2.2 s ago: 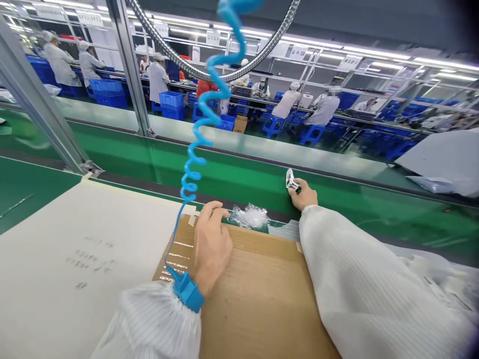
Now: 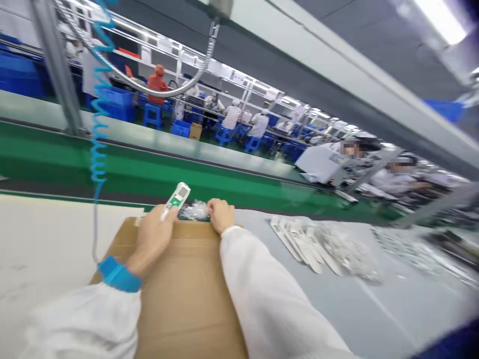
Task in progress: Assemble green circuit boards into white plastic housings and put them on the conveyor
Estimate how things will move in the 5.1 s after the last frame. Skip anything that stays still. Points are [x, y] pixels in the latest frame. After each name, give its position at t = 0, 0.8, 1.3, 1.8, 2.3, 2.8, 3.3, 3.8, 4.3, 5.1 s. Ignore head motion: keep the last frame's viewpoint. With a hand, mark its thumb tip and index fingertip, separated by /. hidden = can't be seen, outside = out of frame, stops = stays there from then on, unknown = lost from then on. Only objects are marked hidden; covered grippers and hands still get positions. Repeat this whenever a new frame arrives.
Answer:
white thermometer body with green circuit board: [175, 201] [195, 202] [195, 207] [192, 209] [222, 211] [236, 227] [218, 218] [218, 218] [157, 189] [134, 169]
white plastic housing cover: hidden [299, 239] [241, 219] [205, 223] [223, 215] [236, 230] [218, 221] [218, 218] [157, 189] [134, 169]
left hand: [176, 208]/[176, 220] [184, 206]/[182, 220] [198, 209]/[189, 206] [202, 222]/[192, 210] [208, 224]/[209, 213] [219, 244]/[213, 233] [217, 228]/[215, 211] [200, 213]/[199, 235] [155, 198]/[157, 196] [193, 215]/[194, 211]
right hand: [211, 209]/[209, 211] [290, 225]/[287, 220] [242, 203]/[237, 201] [214, 221]/[207, 207] [216, 215]/[214, 205] [235, 209]/[228, 218] [216, 213]/[206, 218] [231, 208]/[211, 208] [211, 220]/[213, 214] [237, 207]/[219, 204]

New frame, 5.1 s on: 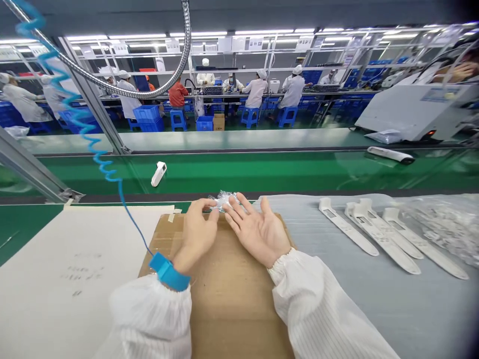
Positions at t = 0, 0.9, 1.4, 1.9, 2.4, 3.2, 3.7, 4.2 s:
left hand: [215, 210]/[217, 205] [227, 240]/[242, 252] [213, 219]/[223, 218] [205, 216]/[212, 215] [205, 214]/[212, 213] [205, 214]/[211, 213] [203, 217]/[211, 213] [202, 221]/[211, 214]
right hand: [263, 195]/[240, 195] [262, 196]/[243, 193] [241, 206]/[237, 201] [231, 228]/[233, 209] [230, 223]/[234, 209] [231, 221]/[234, 209] [232, 228]/[235, 209] [231, 226]/[234, 209]

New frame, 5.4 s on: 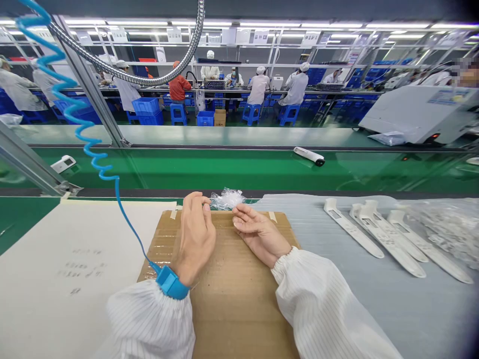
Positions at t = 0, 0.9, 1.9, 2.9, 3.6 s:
left hand: [205, 206]/[211, 204] [203, 209]/[209, 217] [204, 217]/[214, 216] stops

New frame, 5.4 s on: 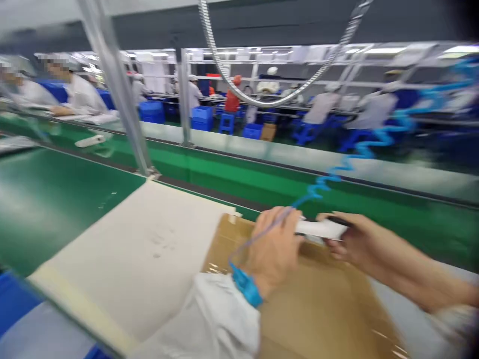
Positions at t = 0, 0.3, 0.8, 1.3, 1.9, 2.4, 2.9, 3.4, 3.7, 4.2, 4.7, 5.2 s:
white thermometer body with green circuit board: [318, 229] [313, 237] [273, 214] [281, 216] [291, 224] [292, 221] [294, 220] [322, 233] [328, 236] [360, 264] [331, 248] [332, 241]
white plastic housing cover: outside outside outside outside [456, 288] outside [354, 240] [328, 240] [334, 243] [364, 269] [333, 253] [331, 241]
left hand: [306, 238]/[303, 216] [302, 242]/[309, 241] [267, 217]/[270, 219] [278, 219]/[276, 224] [304, 225]/[289, 228] [307, 227]/[291, 228] [310, 229]/[289, 221] [308, 238]/[303, 224] [315, 245]/[310, 230] [332, 272]/[315, 251] [339, 257]/[334, 236] [308, 231]/[298, 255]

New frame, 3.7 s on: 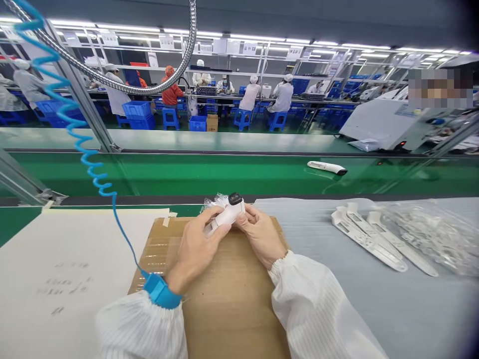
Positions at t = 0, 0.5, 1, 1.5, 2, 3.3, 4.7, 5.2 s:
white thermometer body with green circuit board: [226, 213] [262, 224] [221, 225] [229, 218] [167, 176] [44, 173] stops
white thermometer body with green circuit board: [327, 168] [327, 168] [327, 168] [327, 168] [327, 168] [327, 168] [252, 166] [231, 169]
white plastic housing cover: [228, 218] [260, 229] [221, 230] [230, 218] [167, 176] [44, 173] stops
left hand: [228, 222]/[226, 210] [244, 239]/[237, 225] [241, 227]/[239, 209] [219, 213]/[218, 236] [172, 171]/[168, 177] [202, 215]/[202, 204] [193, 212]/[203, 216] [197, 212]/[202, 203]
right hand: [236, 211]/[231, 202] [260, 196]/[250, 214] [241, 206]/[225, 213] [247, 199]/[231, 201] [235, 210]/[232, 206] [229, 216]/[228, 208] [258, 178]/[258, 172] [243, 164]/[242, 163]

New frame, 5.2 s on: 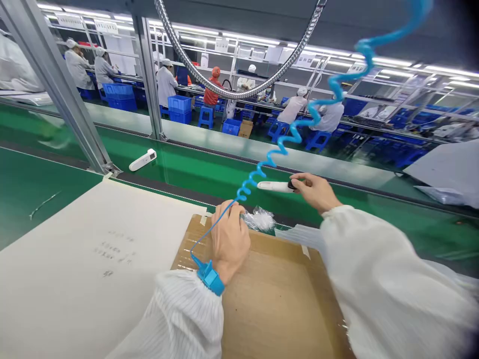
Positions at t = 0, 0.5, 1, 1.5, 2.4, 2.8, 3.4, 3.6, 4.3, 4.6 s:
white thermometer body with green circuit board: [278, 185] [274, 222] [267, 220] [248, 208] [271, 221] [280, 221] [313, 262] [312, 250] [293, 247] [305, 242]
white plastic housing cover: [451, 327] [451, 327] [451, 327] [451, 327] [284, 238] [274, 233] [300, 263] [296, 250] [274, 246] [290, 241]
left hand: [239, 221]/[247, 214] [265, 228]/[270, 233] [256, 223]/[257, 220] [239, 207]/[233, 207] [271, 225]/[256, 214] [263, 221]/[263, 216] [295, 272]/[287, 249] [283, 256]/[273, 240] [291, 254]/[288, 228] [276, 241]/[272, 235]
right hand: [292, 182]/[289, 181] [306, 203]/[301, 210] [280, 219]/[283, 227] [287, 220]/[285, 220] [306, 226]/[292, 214] [289, 234]/[278, 216] [320, 223]/[304, 239] [319, 220]/[300, 234] [302, 229]/[284, 229] [321, 223]/[300, 224]

